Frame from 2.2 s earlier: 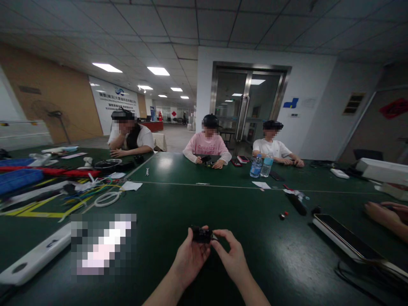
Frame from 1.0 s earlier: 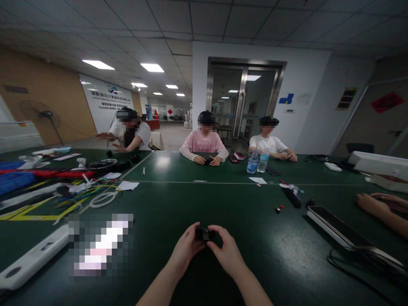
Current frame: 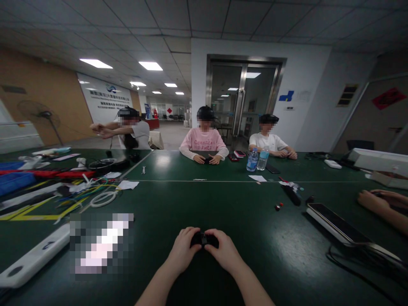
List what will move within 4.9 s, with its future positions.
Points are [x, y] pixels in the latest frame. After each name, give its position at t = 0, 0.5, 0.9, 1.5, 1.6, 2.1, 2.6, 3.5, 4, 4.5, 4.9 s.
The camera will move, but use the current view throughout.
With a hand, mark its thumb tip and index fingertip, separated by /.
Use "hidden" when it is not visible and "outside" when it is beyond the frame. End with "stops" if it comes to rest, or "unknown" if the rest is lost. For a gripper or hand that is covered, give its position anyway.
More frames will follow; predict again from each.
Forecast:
small dark detachable piece: [205, 240] [204, 239] [204, 239] [205, 240] [204, 240] [204, 241] [203, 240] [204, 240] [216, 228] [227, 218] [229, 217]
right hand: [208, 247]/[204, 234] [206, 247]/[203, 239] [207, 247]/[203, 239] [207, 246]/[204, 238] [207, 246]/[204, 238] [205, 248]/[203, 239] [205, 247]/[203, 240] [205, 247]/[203, 240] [216, 231]/[214, 224] [228, 223]/[227, 216] [230, 220]/[231, 212]

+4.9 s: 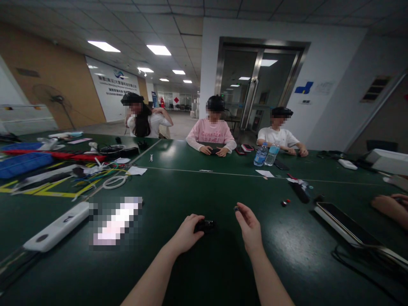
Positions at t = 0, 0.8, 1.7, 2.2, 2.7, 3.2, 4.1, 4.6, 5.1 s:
small dark detachable piece: [236, 208] [226, 215] [209, 228] [208, 226] [209, 227] [208, 227] [212, 225] [222, 216] [228, 213]
right hand: [236, 212]/[237, 204] [226, 218]/[226, 211] [211, 235]/[208, 223] [214, 233]/[210, 220] [214, 233]/[210, 222] [212, 233]/[209, 224] [214, 228]/[212, 223] [223, 220]/[222, 214] [227, 217]/[227, 210]

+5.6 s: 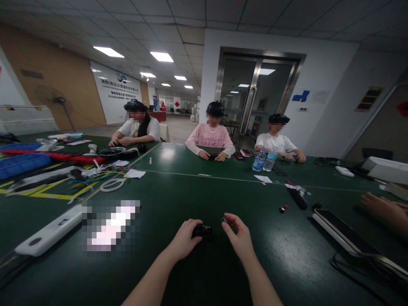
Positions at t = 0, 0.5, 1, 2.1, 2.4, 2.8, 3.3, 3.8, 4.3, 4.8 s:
small dark detachable piece: [224, 219] [219, 222] [206, 233] [206, 234] [207, 229] [207, 227] [207, 227] [207, 228] [208, 230] [215, 224]
left hand: [199, 238]/[202, 222] [199, 238]/[203, 223] [200, 237]/[204, 224] [199, 237]/[202, 223] [202, 235]/[204, 219] [191, 214]/[206, 218] [196, 219]/[209, 220] stops
right hand: [224, 224]/[224, 215] [220, 226]/[219, 217] [207, 237]/[204, 230] [207, 242]/[205, 228] [212, 237]/[210, 222] [213, 232]/[213, 219] [212, 234]/[210, 220] [213, 234]/[208, 223] [210, 238]/[206, 229] [216, 228]/[215, 221]

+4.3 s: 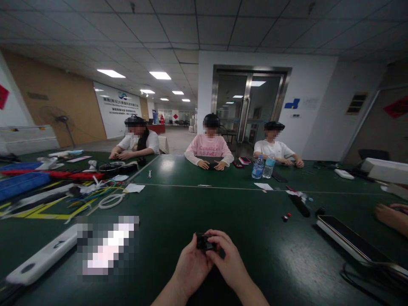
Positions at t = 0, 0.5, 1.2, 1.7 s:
small dark detachable piece: [209, 245] [216, 237] [228, 229] [227, 230]
right hand: [212, 253]/[207, 244] [217, 242]/[216, 235] [228, 234]/[227, 226] [227, 234]/[228, 226]

